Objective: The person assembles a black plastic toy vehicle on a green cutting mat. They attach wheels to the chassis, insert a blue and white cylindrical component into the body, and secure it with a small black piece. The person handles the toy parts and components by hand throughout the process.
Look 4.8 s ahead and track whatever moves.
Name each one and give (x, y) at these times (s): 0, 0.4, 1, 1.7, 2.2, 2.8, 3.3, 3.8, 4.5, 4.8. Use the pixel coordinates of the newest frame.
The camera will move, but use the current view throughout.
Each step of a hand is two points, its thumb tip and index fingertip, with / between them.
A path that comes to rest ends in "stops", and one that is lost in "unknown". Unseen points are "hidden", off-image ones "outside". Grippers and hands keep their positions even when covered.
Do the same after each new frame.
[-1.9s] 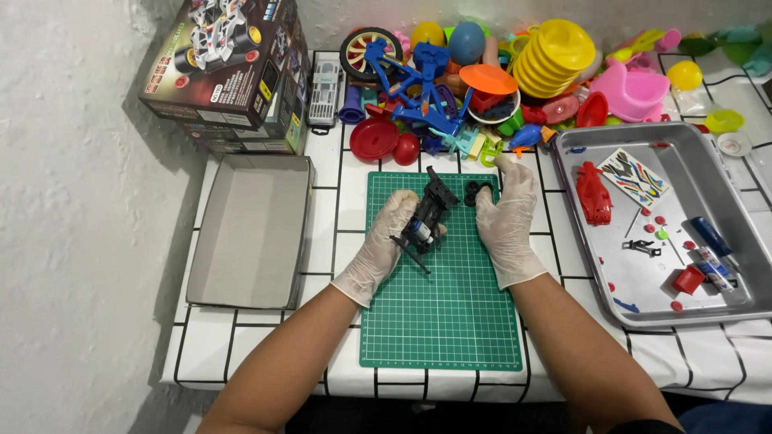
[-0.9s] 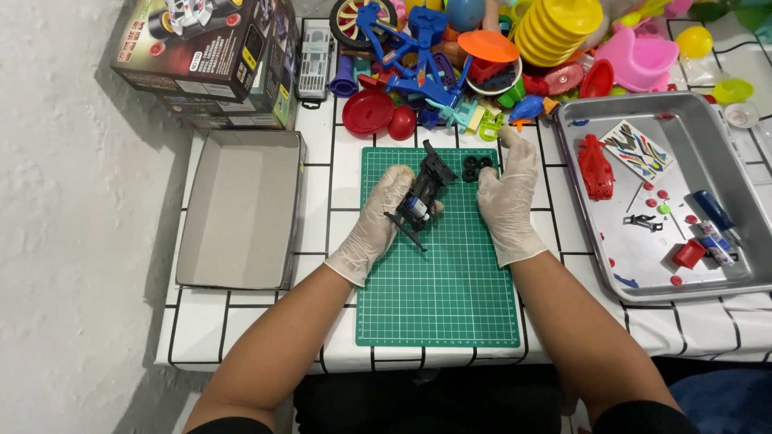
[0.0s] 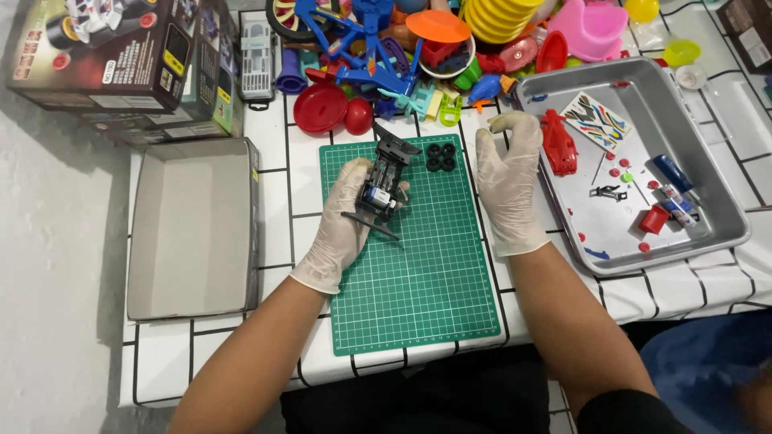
black toy car chassis: (384, 181) (381, 183) (387, 185) (383, 181) (388, 184) (393, 191) stops
blue and white battery: (678, 212) (676, 211) (674, 210) (418, 160) (415, 162) (381, 176) (373, 173) (378, 174) (380, 174) (385, 174)
left hand: (365, 168)/(373, 168) (346, 167)/(372, 170) (358, 174)/(383, 160) (354, 174)/(377, 155) (369, 187)/(386, 155) (370, 194)/(382, 168) (372, 189)/(381, 165) (383, 189)/(376, 166) (381, 189)/(383, 168) (391, 185)/(389, 159)
right hand: (483, 130)/(494, 131) (617, 163)/(617, 144) (680, 221)/(682, 214) (430, 159)/(420, 142) (425, 159)/(425, 138) (389, 192)/(390, 177) (384, 194)/(379, 181) (390, 192)/(389, 184) (387, 197)/(388, 178) (385, 196)/(392, 185)

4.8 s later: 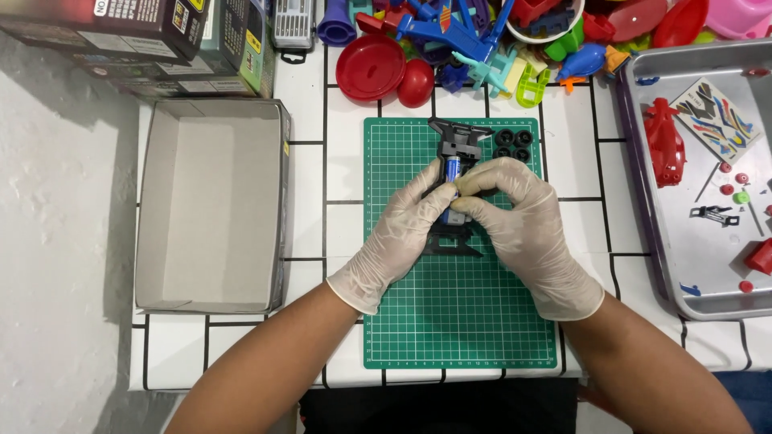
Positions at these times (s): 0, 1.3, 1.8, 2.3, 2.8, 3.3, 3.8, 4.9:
black toy car chassis: (455, 188) (449, 183) (442, 179) (451, 184) (464, 190) stops
blue and white battery: (452, 177) (440, 176) (433, 171) (442, 176) (457, 183) (455, 181) (455, 181) (456, 188)
blue and white battery: outside outside outside outside outside outside (491, 177) (468, 193)
left hand: (453, 186)/(452, 150) (448, 177)/(449, 142) (449, 174)/(445, 139) (454, 183)/(464, 148) (464, 186)/(481, 164) (458, 185)/(470, 155) (469, 187)/(471, 152) (470, 196)/(474, 161)
right hand: (448, 203)/(459, 191) (496, 170)/(492, 152) (526, 155)/(516, 143) (691, 197)/(697, 180) outside outside (487, 176)/(507, 148) (471, 188)/(481, 155)

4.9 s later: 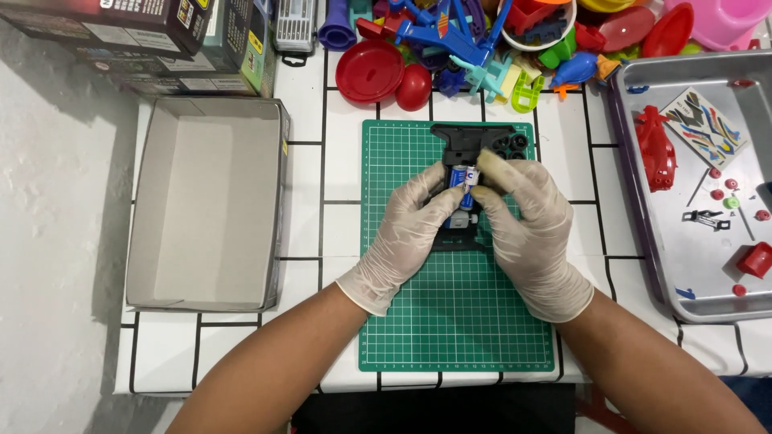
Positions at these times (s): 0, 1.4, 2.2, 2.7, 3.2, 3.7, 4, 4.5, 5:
black toy car chassis: (463, 188) (472, 207) (475, 211) (478, 209) (478, 211) (477, 215) (477, 214) stops
blue and white battery: (456, 184) (465, 203) (468, 208) (469, 210) (468, 213) (470, 213) (470, 211) stops
blue and white battery: (469, 188) (480, 204) (482, 210) (485, 210) (485, 212) (485, 214) (486, 212) stops
left hand: (470, 192)/(474, 159) (495, 208)/(491, 197) (499, 212)/(500, 203) (496, 214)/(482, 190) (491, 218)/(479, 194) (503, 218)/(482, 207) (506, 215)/(488, 203) (493, 209)/(480, 195) (481, 210)/(481, 190)
right hand: (472, 184)/(482, 150) (492, 178)/(491, 177) (488, 186)/(487, 184) (500, 196)/(491, 176) (493, 211)/(490, 179) (481, 191)/(483, 182) (480, 196)/(486, 187) (492, 181)/(487, 180) (490, 176)/(495, 197)

